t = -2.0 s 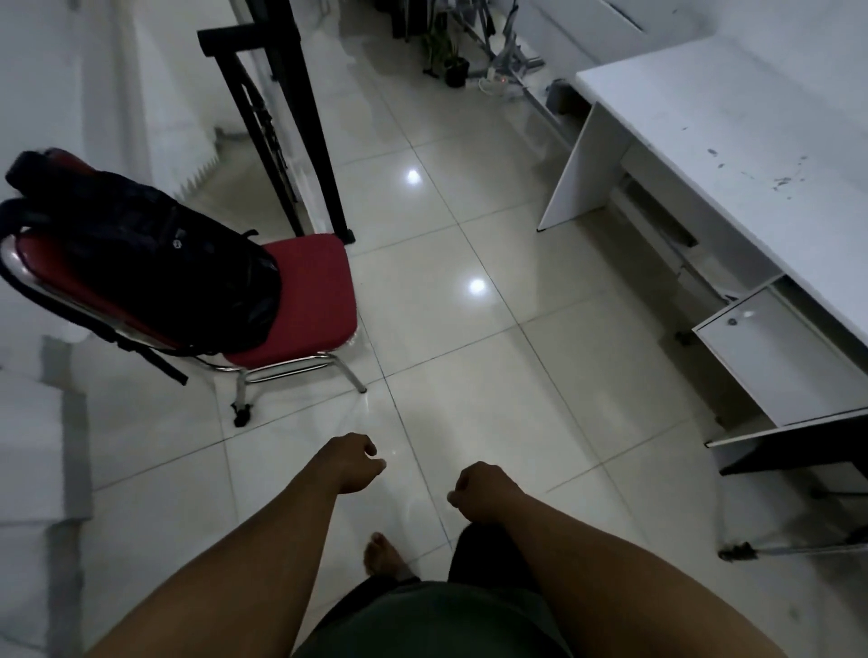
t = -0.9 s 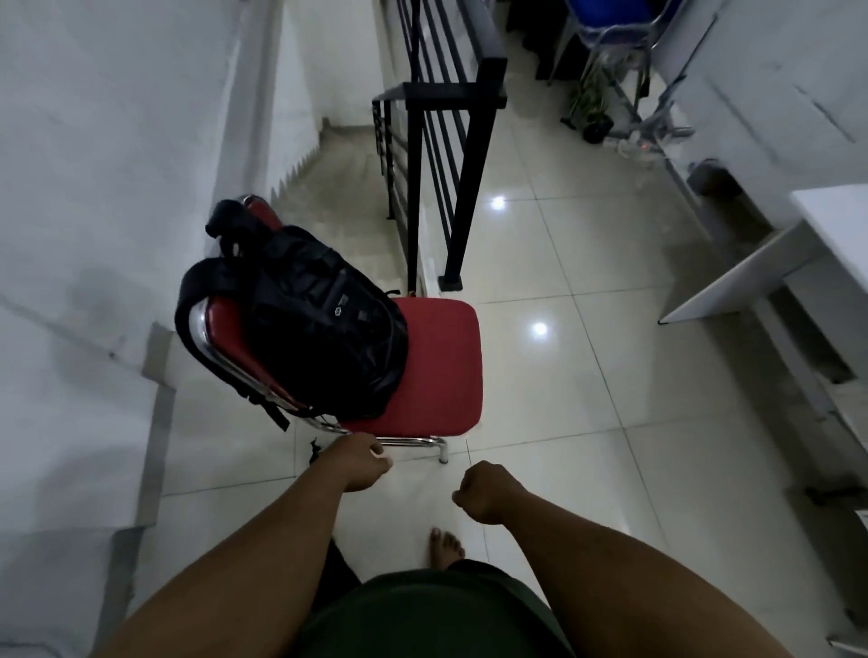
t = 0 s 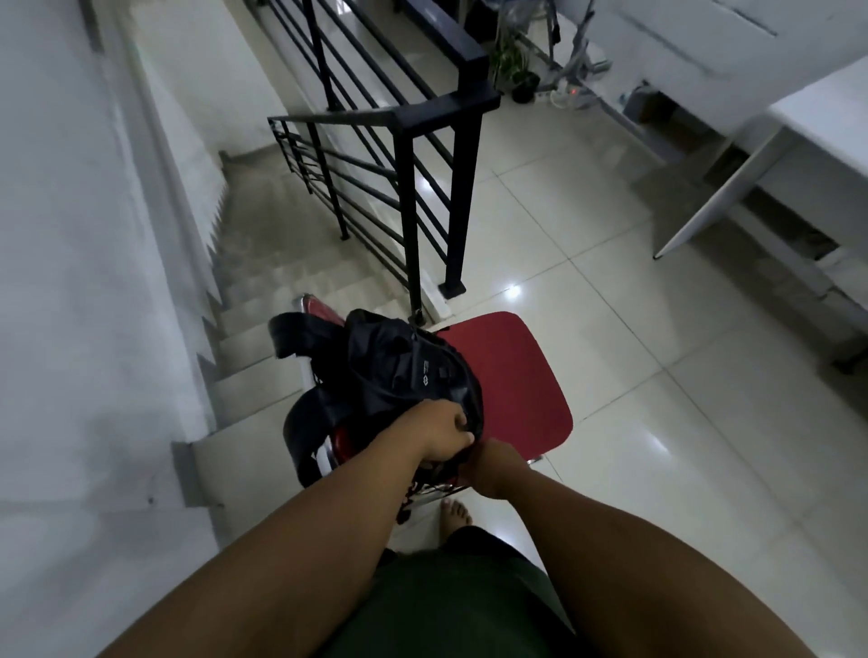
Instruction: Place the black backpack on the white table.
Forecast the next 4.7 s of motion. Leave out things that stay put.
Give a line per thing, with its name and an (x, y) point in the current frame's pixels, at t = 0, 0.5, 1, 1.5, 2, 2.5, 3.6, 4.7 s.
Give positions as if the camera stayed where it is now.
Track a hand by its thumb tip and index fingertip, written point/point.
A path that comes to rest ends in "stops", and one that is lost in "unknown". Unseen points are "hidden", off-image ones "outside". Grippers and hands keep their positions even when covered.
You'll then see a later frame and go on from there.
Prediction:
black backpack with white logo: (396, 380) (396, 380) (412, 394) (421, 391) (409, 390) (404, 384) (408, 396) (492, 446)
left hand: (472, 433)/(461, 430) (442, 396)/(447, 391) (384, 359)/(388, 359) (385, 371)/(391, 370) (374, 350)/(378, 356) (357, 339)/(355, 320) (365, 325)/(403, 340) (536, 399)/(541, 390)
right hand: (466, 464)/(472, 476) (442, 429)/(443, 439) (403, 432)/(414, 439) (400, 430)/(411, 437) (395, 430)/(415, 436) (380, 422)/(368, 436) (404, 409)/(418, 425) (544, 482)/(568, 491)

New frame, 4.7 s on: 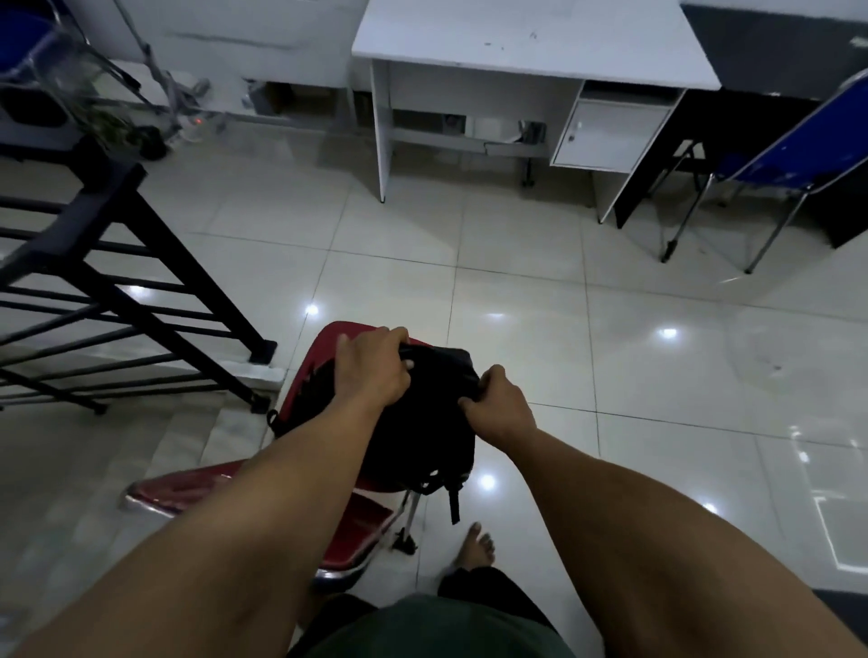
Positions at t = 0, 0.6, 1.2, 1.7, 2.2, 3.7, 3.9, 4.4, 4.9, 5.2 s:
black backpack with white logo: (414, 421) (478, 390) (560, 269) (592, 207) (659, 181) outside outside outside outside outside
left hand: (407, 358)/(405, 348) (489, 288)/(477, 287) (593, 158)/(583, 166) (640, 80)/(614, 99) (651, 110)/(651, 107) outside outside outside outside outside
right hand: (465, 401)/(482, 390) (475, 347)/(493, 312) (582, 193)/(583, 198) (642, 130)/(631, 129) (723, 121)/(703, 112) outside outside outside outside outside

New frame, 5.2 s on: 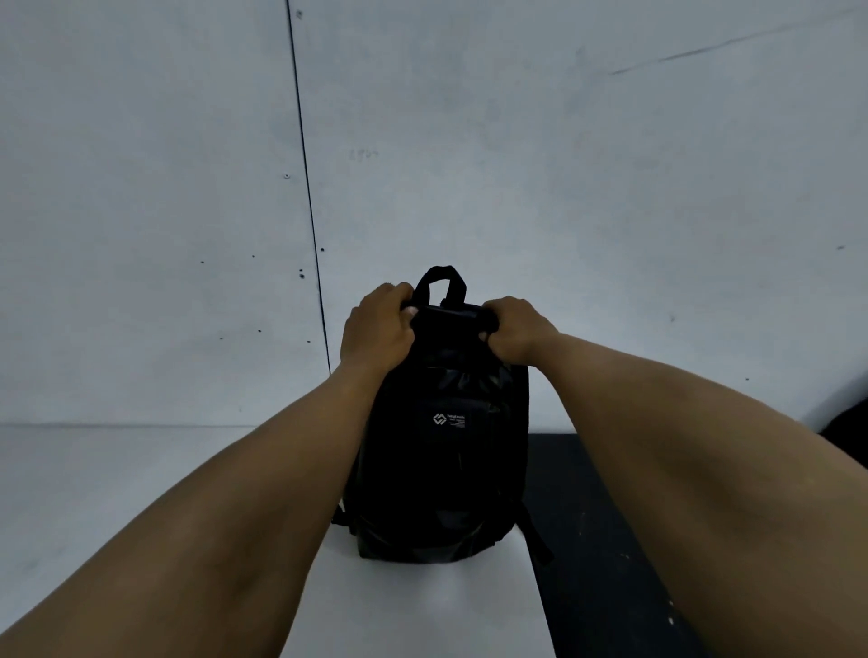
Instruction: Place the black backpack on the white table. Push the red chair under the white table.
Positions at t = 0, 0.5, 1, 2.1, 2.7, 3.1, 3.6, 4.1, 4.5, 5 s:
black backpack with white logo: (441, 434) (434, 424) (439, 427) (429, 384) stops
left hand: (409, 308)/(411, 307) (405, 285)/(408, 285) (412, 284)/(414, 282) (431, 397)/(424, 388) outside outside outside outside outside unknown
right hand: (486, 334)/(481, 330) (469, 307)/(468, 303) (472, 308)/(476, 305) (450, 423)/(457, 418) outside outside outside outside outside unknown

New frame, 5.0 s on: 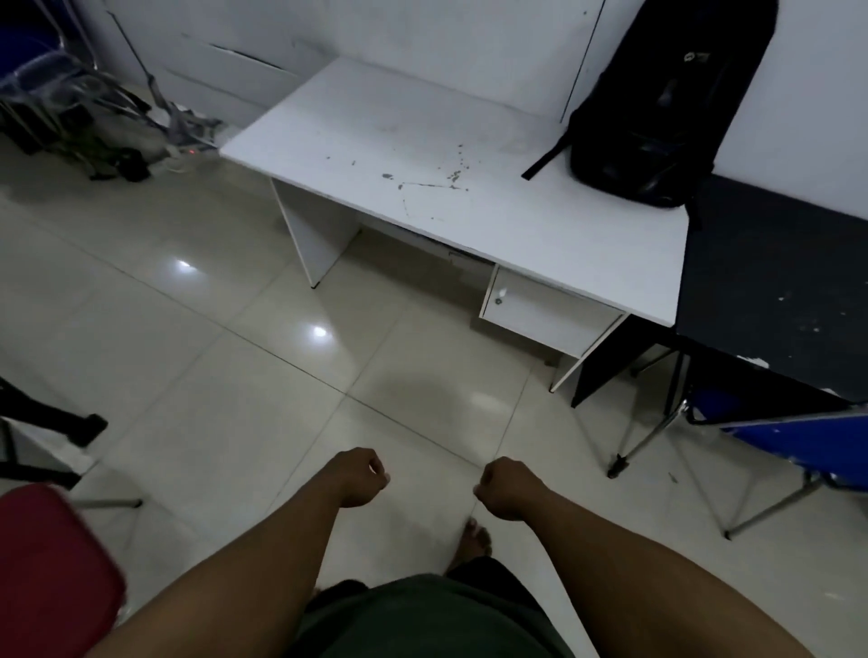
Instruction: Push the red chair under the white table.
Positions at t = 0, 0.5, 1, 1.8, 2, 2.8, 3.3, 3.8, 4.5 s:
left hand: (390, 473)/(381, 472) (252, 542)/(250, 532) outside outside outside outside outside outside outside
right hand: (476, 484)/(487, 487) (311, 570)/(327, 573) outside outside outside outside outside outside outside

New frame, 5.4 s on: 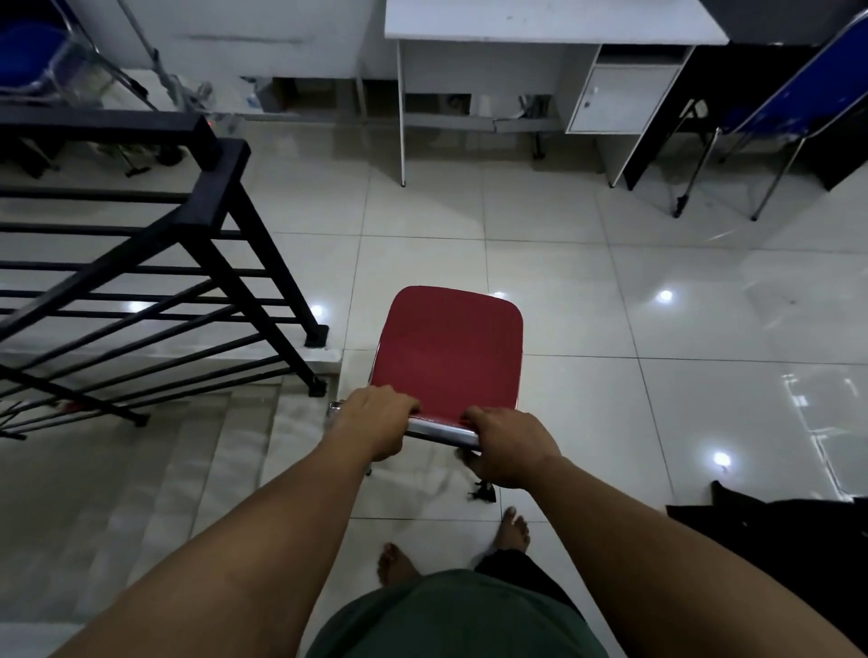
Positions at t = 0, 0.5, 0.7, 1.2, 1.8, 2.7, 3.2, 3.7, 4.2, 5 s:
red chair with chrome frame: (448, 369) (456, 364) (457, 361) (456, 361) (460, 329) (473, 278) (475, 250) (481, 227) (483, 203) (494, 158)
left hand: (392, 423)/(417, 410) (427, 415)/(449, 402) (437, 420)/(456, 399) (442, 409)/(461, 388) (450, 355)/(462, 341) (480, 269)/(492, 256) (475, 225)/(487, 217) (478, 189)/(489, 186) (478, 154)/(487, 153) (505, 93)/(511, 91)
right hand: (456, 451)/(463, 425) (517, 423)/(505, 414) (522, 430)/(502, 411) (507, 415)/(502, 404) (505, 362)/(509, 356) (532, 272)/(533, 268) (523, 232)/(526, 228) (530, 195)/(527, 193) (525, 161)/(522, 158) (539, 94)/(540, 95)

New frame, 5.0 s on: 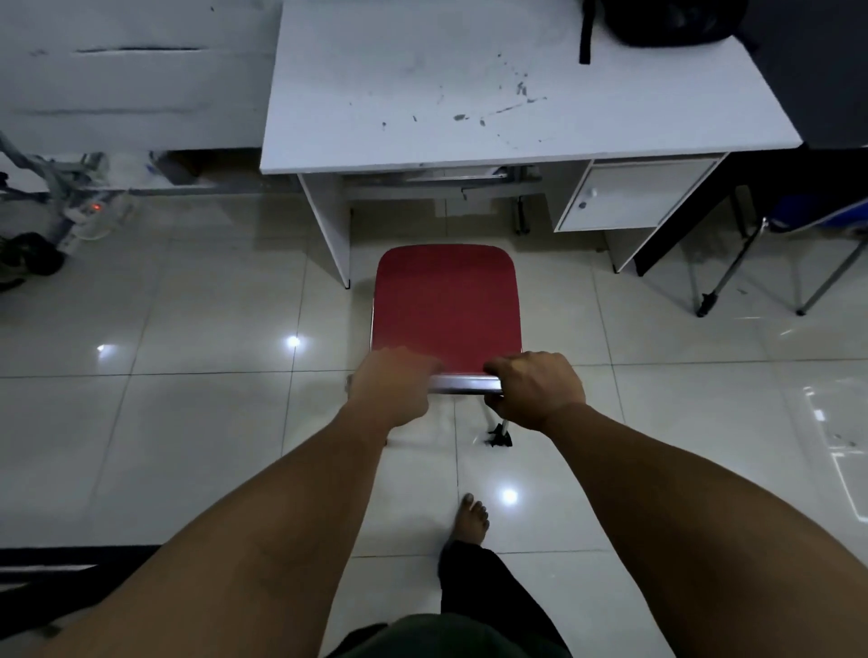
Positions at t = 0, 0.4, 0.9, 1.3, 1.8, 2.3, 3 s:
red chair with chrome frame: (448, 322) (454, 273) (450, 215) (441, 181) (438, 150) (445, 145) (446, 142)
left hand: (424, 386)/(440, 366) (427, 339)/(441, 320) (427, 272)/(440, 255) (421, 219)/(434, 204) (420, 171)/(431, 160) (417, 153)/(429, 144) (413, 153)/(433, 141)
right hand: (487, 389)/(490, 376) (492, 339)/(496, 328) (481, 270)/(487, 264) (470, 219)/(474, 211) (464, 170)/(465, 165) (466, 154)/(466, 146) (465, 148)/(463, 143)

